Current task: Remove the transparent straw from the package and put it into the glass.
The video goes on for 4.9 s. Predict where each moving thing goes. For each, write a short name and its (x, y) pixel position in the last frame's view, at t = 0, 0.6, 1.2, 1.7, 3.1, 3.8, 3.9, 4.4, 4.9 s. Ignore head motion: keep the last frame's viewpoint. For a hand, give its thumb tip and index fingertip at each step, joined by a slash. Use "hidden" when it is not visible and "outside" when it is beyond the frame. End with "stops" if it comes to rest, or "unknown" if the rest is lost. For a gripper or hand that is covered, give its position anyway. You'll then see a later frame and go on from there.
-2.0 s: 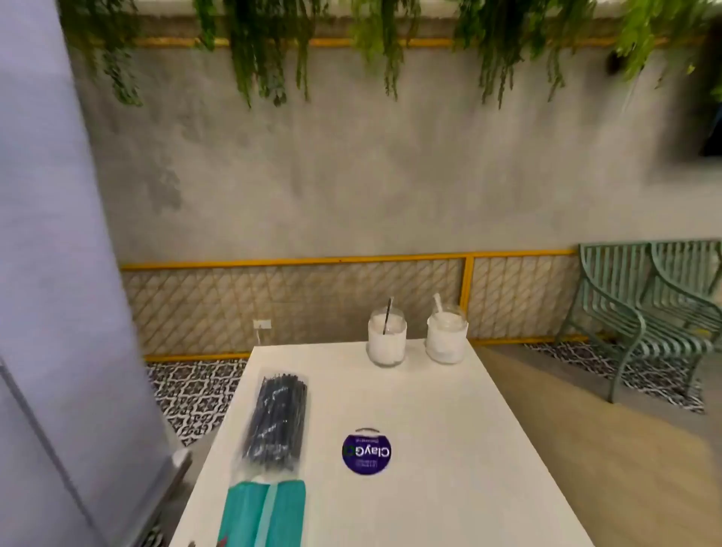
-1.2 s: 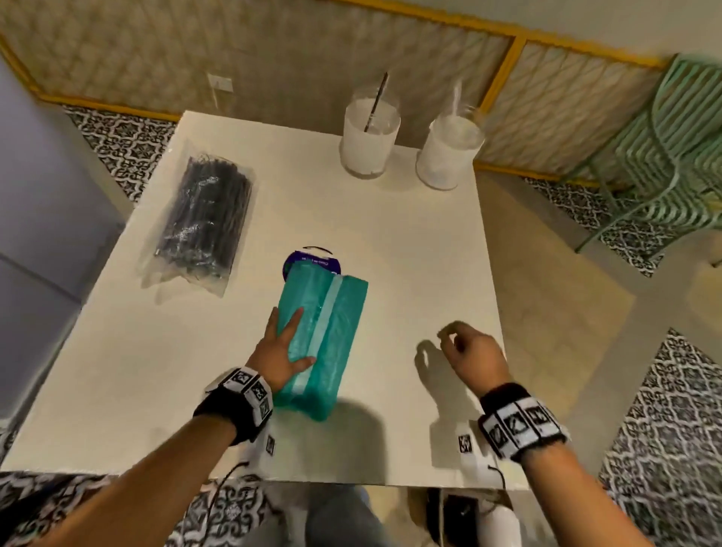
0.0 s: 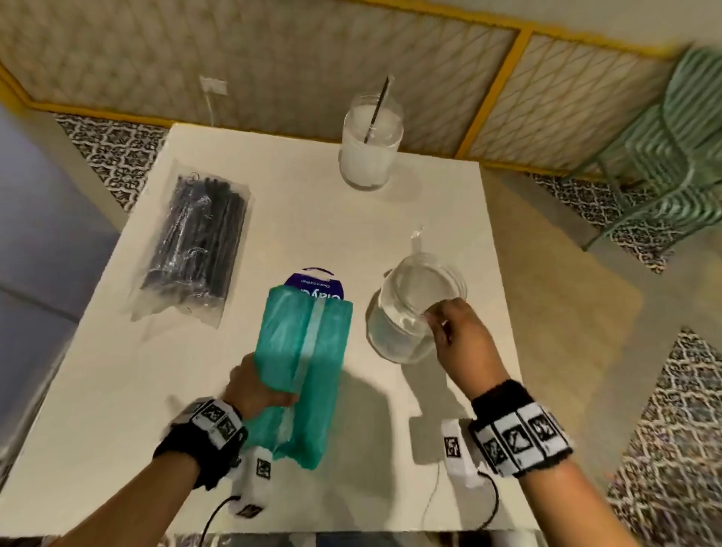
teal plastic straw package: (300, 370) (205, 448) (171, 514) (174, 525) (188, 481) (200, 490) (192, 494) (205, 494) (238, 470)
glass jar for transparent straws: (412, 310) (375, 401) stops
left hand: (302, 404)/(278, 369) (212, 499)/(180, 416) (177, 541)/(158, 442) outside/(146, 478) (181, 519)/(166, 432) (219, 491)/(215, 434) (188, 524)/(198, 427) (214, 480)/(208, 432) (223, 464)/(214, 409)
right hand: (433, 321)/(426, 319) (232, 468)/(295, 383) (202, 469)/(215, 458) (223, 485)/(221, 484) (242, 534)/(267, 419) (205, 510)/(256, 397) (207, 486)/(245, 410) (230, 461)/(256, 390) (249, 439)/(256, 405)

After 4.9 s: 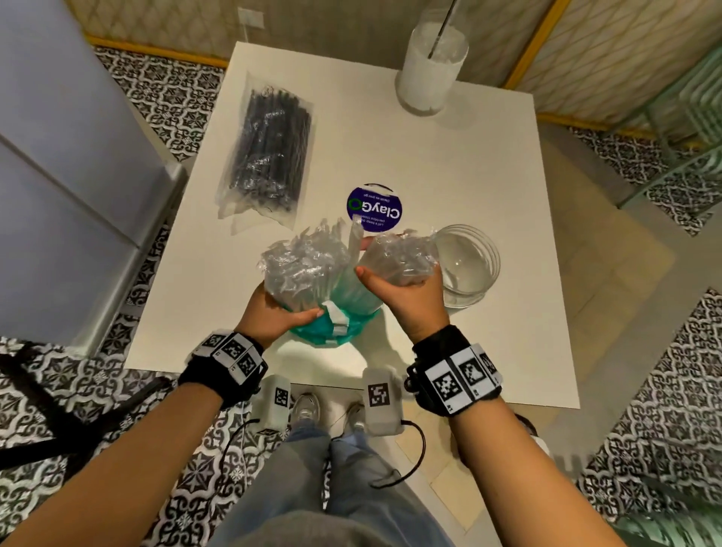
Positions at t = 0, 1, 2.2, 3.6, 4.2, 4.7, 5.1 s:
teal plastic straw package: (336, 319) (340, 312) (311, 336) (315, 301) stops
glass jar for transparent straws: (460, 267) (460, 267) (460, 267) (460, 267) (452, 282) (442, 286) (442, 274)
bunch of transparent straws: (395, 262) (486, 225) (457, 249) (457, 249) hidden hidden hidden
bunch of transparent straws: hidden hidden (323, 278) (626, 240) (572, 197) (485, 242) (470, 244)
bunch of transparent straws: hidden hidden (275, 284) (307, 246) stops
left hand: (323, 315)/(309, 279) (328, 318)/(310, 281) (300, 324)/(294, 294) (409, 290)/(384, 227) (472, 302)/(426, 241) (473, 300)/(430, 241) (438, 302)/(379, 228)
right hand: (363, 276)/(370, 248) (463, 216)/(488, 199) (300, 304)/(314, 269) (635, 203)/(662, 179) (568, 173)/(592, 148) (471, 247)/(489, 219) (455, 283)/(500, 199)

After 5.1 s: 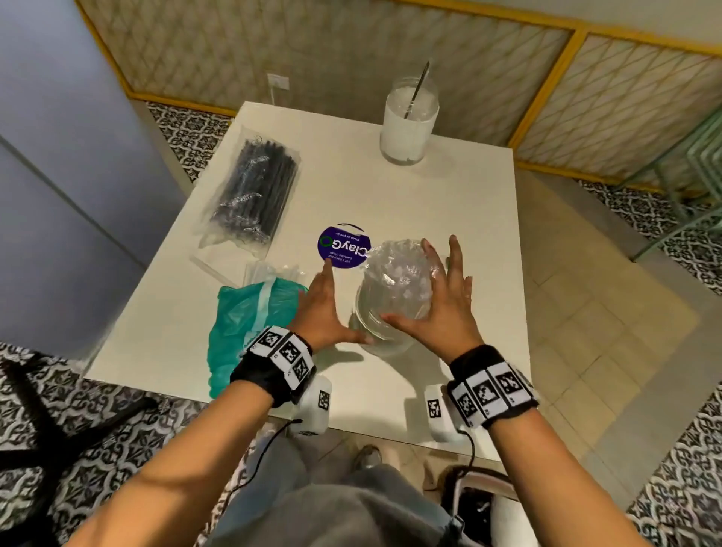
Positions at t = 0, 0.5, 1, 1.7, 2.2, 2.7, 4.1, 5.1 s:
teal plastic straw package: (248, 325) (233, 339) (198, 346) (206, 338) (163, 316) (171, 322) (158, 330) (158, 330)
bunch of transparent straws: (274, 274) (274, 274) (251, 286) (290, 282) (258, 242) (247, 258) (487, 284) (402, 271)
left hand: (374, 337)/(327, 262) (244, 362)/(203, 300) (220, 358)/(205, 308) (217, 351)/(217, 294) (152, 297)/(131, 276) (149, 307)/(140, 295) (383, 354)/(356, 264) (407, 330)/(390, 266)
right hand: (379, 318)/(426, 240) (266, 252)/(304, 233) (226, 271)/(272, 280) (276, 250)/(304, 259) (239, 252)/(262, 229) (233, 264)/(248, 248) (483, 247)/(532, 227) (388, 284)/(417, 239)

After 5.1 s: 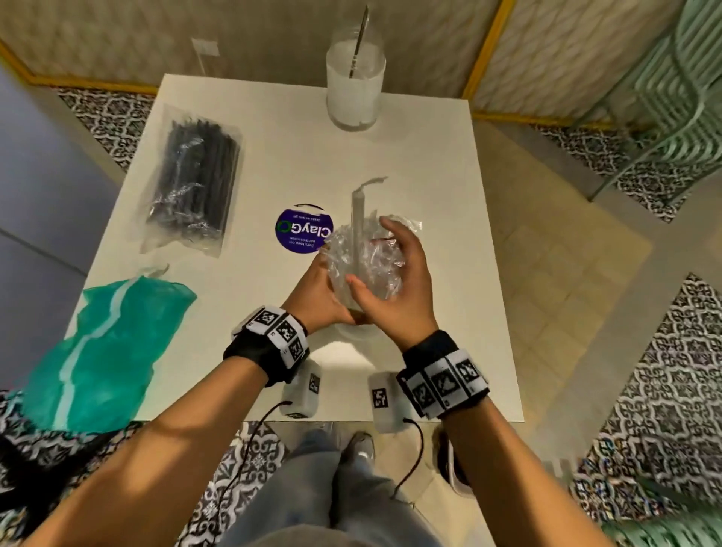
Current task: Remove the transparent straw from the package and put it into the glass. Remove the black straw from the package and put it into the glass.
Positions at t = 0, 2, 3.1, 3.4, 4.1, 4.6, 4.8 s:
clear bag of black straws: (193, 183) (193, 183) (206, 165) (246, 164) (265, 351) (234, 365) (231, 369)
glass jar for transparent straws: (361, 295) (484, 331) stops
glass jar for black straws: (354, 82) (354, 82) (345, 82) (356, 145) (382, 297) (341, 309) (341, 309)
bunch of transparent straws: (368, 250) (533, 306) stops

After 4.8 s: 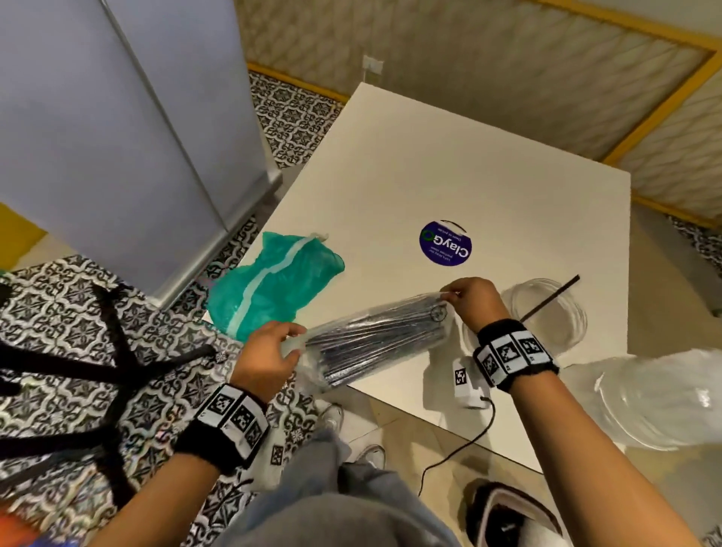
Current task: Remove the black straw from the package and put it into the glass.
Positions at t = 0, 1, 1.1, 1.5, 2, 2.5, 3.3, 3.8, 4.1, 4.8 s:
clear bag of black straws: (375, 339) (393, 324) (371, 333) (374, 328) (376, 327) (383, 323) (389, 318) (389, 318) (389, 322) (379, 321)
bunch of black straws: hidden hidden hidden hidden hidden (372, 323) (718, 269) (536, 291) stops
left hand: (301, 349)/(304, 332) (303, 332)/(312, 302) (292, 338)/(307, 317) (280, 365)/(311, 347) (318, 338)/(326, 300) (328, 351)/(323, 294) (344, 331)/(339, 279) (343, 335)/(340, 281) (346, 337)/(345, 283) (335, 340)/(330, 284)
right hand: (445, 293)/(442, 295) (335, 326)/(331, 323) (371, 314)/(365, 311) (468, 284)/(463, 283) (445, 294)/(456, 290) (359, 348)/(350, 319) (678, 241)/(688, 238) (510, 309)/(617, 286) (480, 283)/(555, 224) (367, 334)/(364, 315)

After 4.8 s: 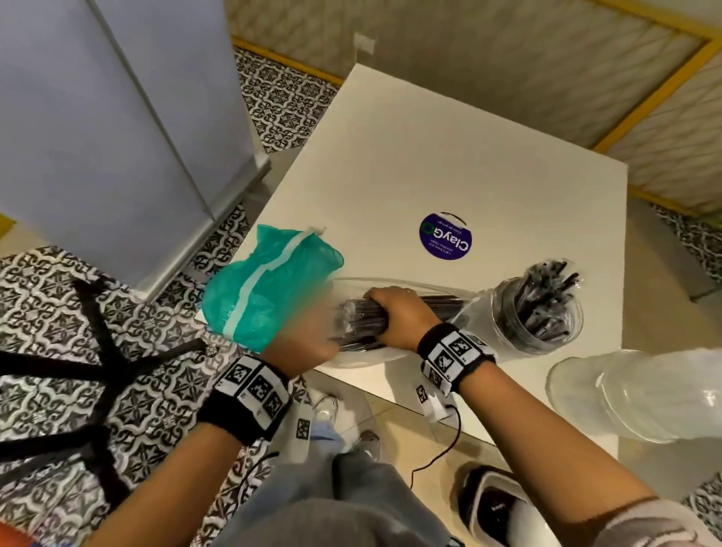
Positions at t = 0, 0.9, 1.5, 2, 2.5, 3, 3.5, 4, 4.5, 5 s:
clear bag of black straws: (384, 321) (382, 294) (383, 293) (383, 293) (383, 308) (389, 318) (380, 319) (383, 327) (347, 311) (400, 288)
glass jar for black straws: (521, 319) (521, 319) (544, 316) (525, 321) (513, 317) stops
bunch of black straws: (389, 316) outside (653, 273) (551, 292) (562, 289) stops
bunch of black straws: hidden hidden (399, 337) (399, 337) (399, 337) (380, 319) (385, 322) (381, 330) (446, 232) outside
left hand: (340, 343)/(331, 283) (455, 341)/(462, 281) (541, 353)/(522, 269) (538, 354)/(521, 277) (328, 281)/(325, 289) (340, 356)/(342, 288) (330, 343)/(327, 277) (328, 356)/(335, 285) (311, 314)/(310, 290) (443, 322)/(434, 276)
right hand: (370, 334)/(367, 314) (707, 330)/outside (639, 266)/(651, 253) (516, 307)/(561, 282) (534, 336)/(686, 265) (368, 328)/(355, 306) (373, 326)/(369, 320) (375, 331)/(366, 327) (398, 238)/(387, 234) outside/(718, 330)

